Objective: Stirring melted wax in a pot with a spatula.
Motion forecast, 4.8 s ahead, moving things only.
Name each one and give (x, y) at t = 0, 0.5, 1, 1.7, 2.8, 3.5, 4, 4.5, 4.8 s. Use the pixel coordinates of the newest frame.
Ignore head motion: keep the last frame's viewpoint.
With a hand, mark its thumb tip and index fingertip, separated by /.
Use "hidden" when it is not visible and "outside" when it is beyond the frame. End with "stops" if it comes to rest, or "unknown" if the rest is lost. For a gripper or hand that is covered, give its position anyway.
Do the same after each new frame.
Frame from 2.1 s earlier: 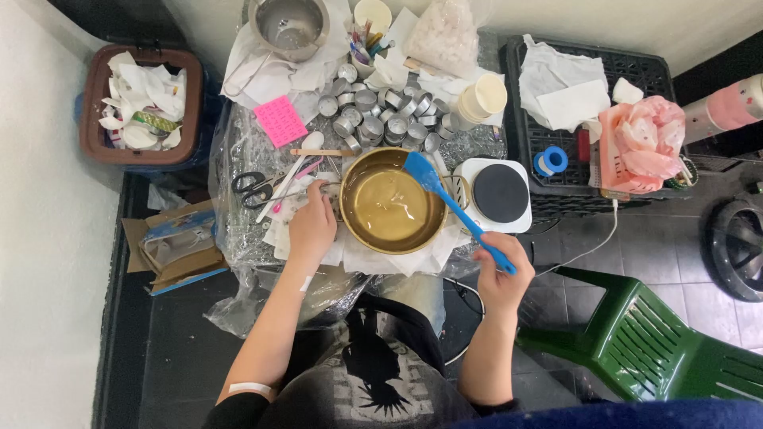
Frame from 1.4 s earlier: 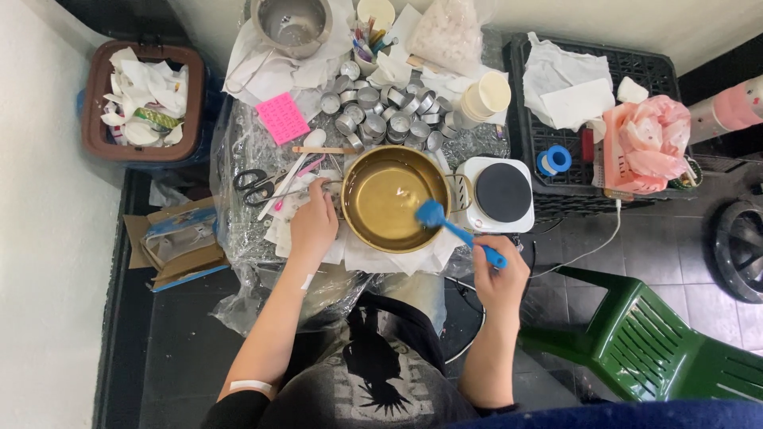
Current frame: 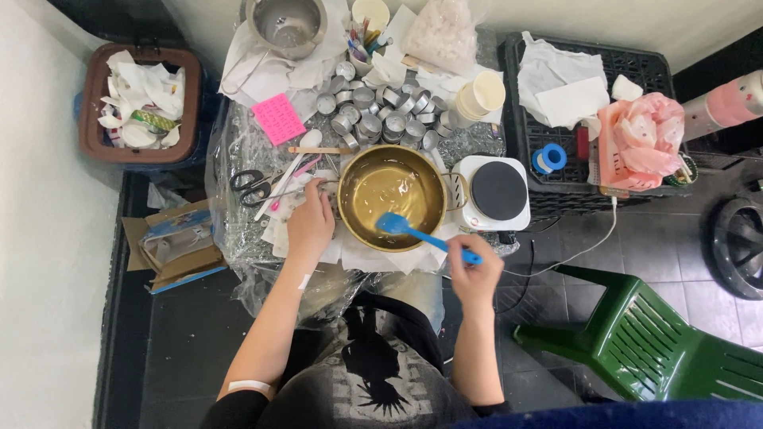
blue silicone spatula: (429, 240) (445, 243) (437, 227) (440, 218) (432, 207) (443, 213) (437, 206) (414, 207) (435, 239)
right hand: (454, 240)/(453, 241) (479, 239)/(472, 243) (463, 229)/(461, 229) (464, 222)/(464, 221) (452, 214)/(456, 211) (474, 211)/(467, 214) (463, 205)/(460, 205) (439, 209)/(439, 208) (476, 228)/(461, 236)

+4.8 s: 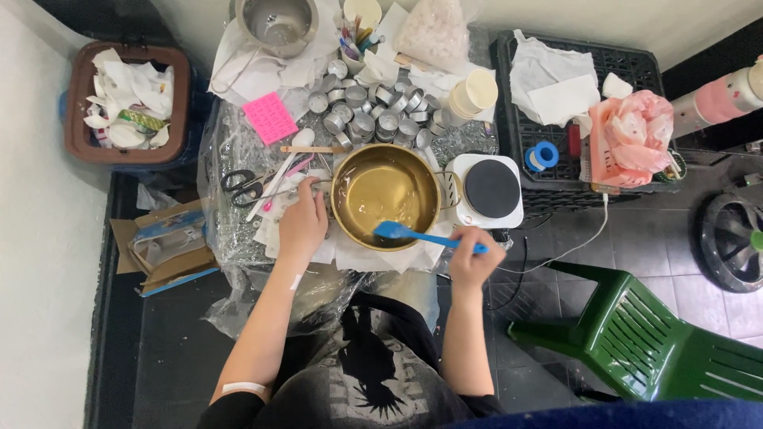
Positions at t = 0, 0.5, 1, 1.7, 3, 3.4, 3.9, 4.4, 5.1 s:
blue silicone spatula: (430, 238) (435, 230) (441, 221) (450, 209) (420, 226) (444, 211) (454, 214) (418, 223) (442, 224)
right hand: (471, 227)/(456, 235) (478, 217)/(458, 227) (480, 215)/(464, 223) (470, 228)/(473, 228) (456, 226)/(446, 229) (464, 231)/(470, 222) (473, 226)/(478, 219) (445, 228)/(444, 222) (471, 220)/(470, 219)

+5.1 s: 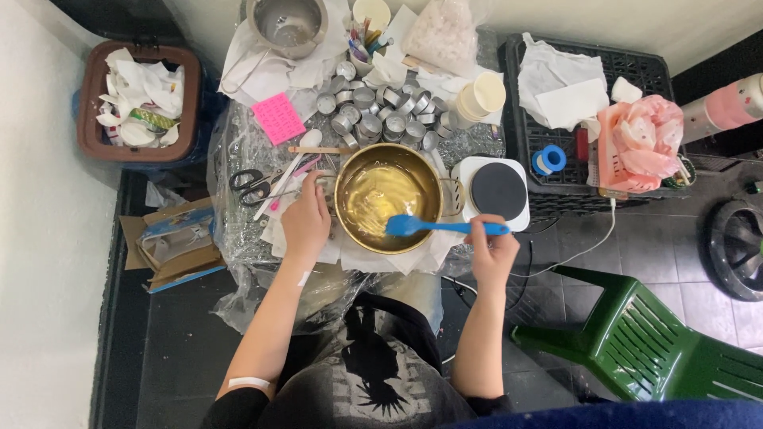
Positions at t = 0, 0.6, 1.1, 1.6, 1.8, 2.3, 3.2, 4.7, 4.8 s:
blue silicone spatula: (447, 226) (458, 216) (449, 211) (430, 204) (437, 218) (426, 205) (432, 203) (460, 209) (460, 209)
right hand: (476, 222)/(475, 221) (482, 215)/(483, 214) (474, 214)/(475, 210) (449, 218)/(452, 209) (464, 214)/(464, 213) (447, 214)/(449, 207) (456, 202)/(458, 197) (484, 230)/(490, 221) (484, 232)/(488, 224)

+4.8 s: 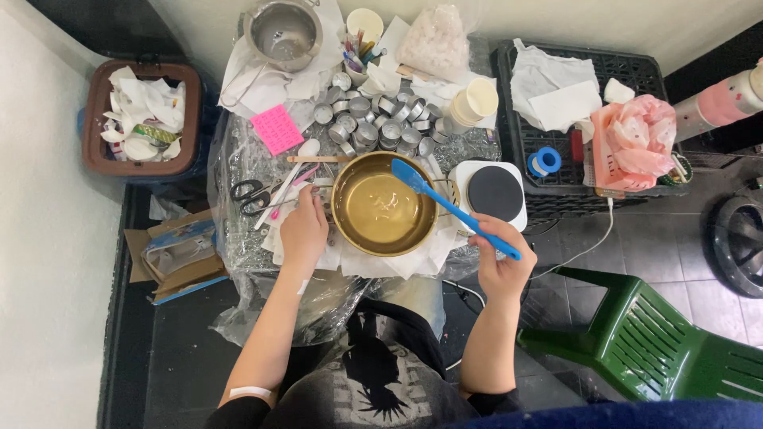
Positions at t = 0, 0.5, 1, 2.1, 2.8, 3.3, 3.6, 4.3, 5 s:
blue silicone spatula: (455, 211) (454, 213) (457, 231) (459, 216) (401, 230) (441, 241) (396, 215) (393, 221) (393, 229)
right hand: (480, 232)/(483, 224) (477, 234)/(481, 226) (480, 230)/(480, 228) (479, 240)/(483, 232) (419, 241)/(427, 232) (467, 237)/(469, 240) (404, 230)/(414, 224) (407, 231)/(415, 227) (407, 238)/(414, 235)

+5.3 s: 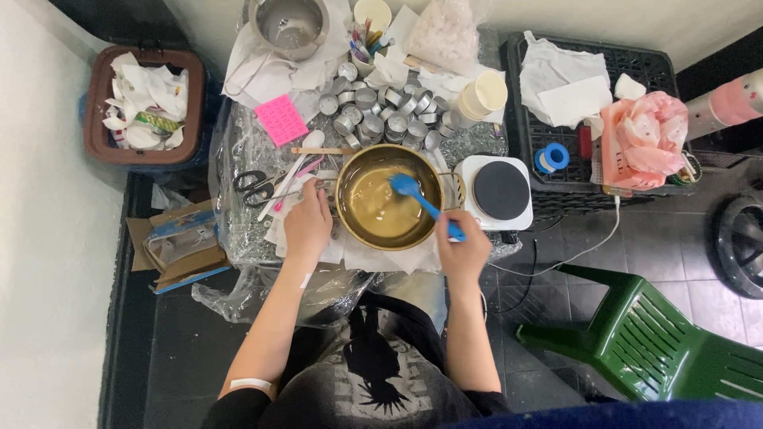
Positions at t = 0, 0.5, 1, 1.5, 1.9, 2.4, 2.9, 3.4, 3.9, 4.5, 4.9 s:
blue silicone spatula: (427, 206) (395, 208) (424, 241) (450, 218) (403, 206) (413, 238) (444, 235) (431, 199) (401, 228) (442, 238) (415, 193)
right hand: (443, 216)/(448, 217) (403, 223)/(412, 221) (449, 238)/(450, 243) (474, 216)/(475, 223) (418, 217)/(426, 215) (436, 241)/(438, 246) (470, 229)/(471, 237) (449, 203)/(452, 205) (421, 226)/(424, 228) (470, 226)/(464, 232) (424, 198)/(428, 200)

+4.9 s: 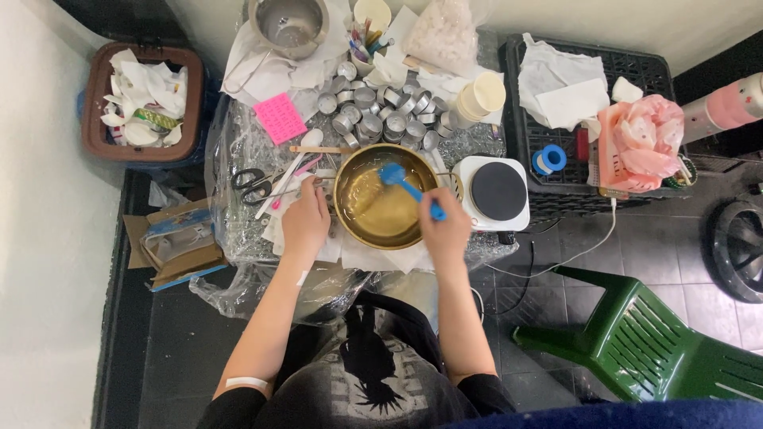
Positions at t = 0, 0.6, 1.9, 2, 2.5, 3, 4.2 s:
blue silicone spatula: (414, 192) (417, 227) (441, 229) (425, 226) (454, 209) (463, 210) (457, 217)
right hand: (423, 197)/(426, 199) (445, 219)/(441, 229) (482, 220)/(472, 224) (462, 223)/(455, 224) (484, 230)/(486, 220) (490, 242)/(495, 228) (476, 211)/(477, 211)

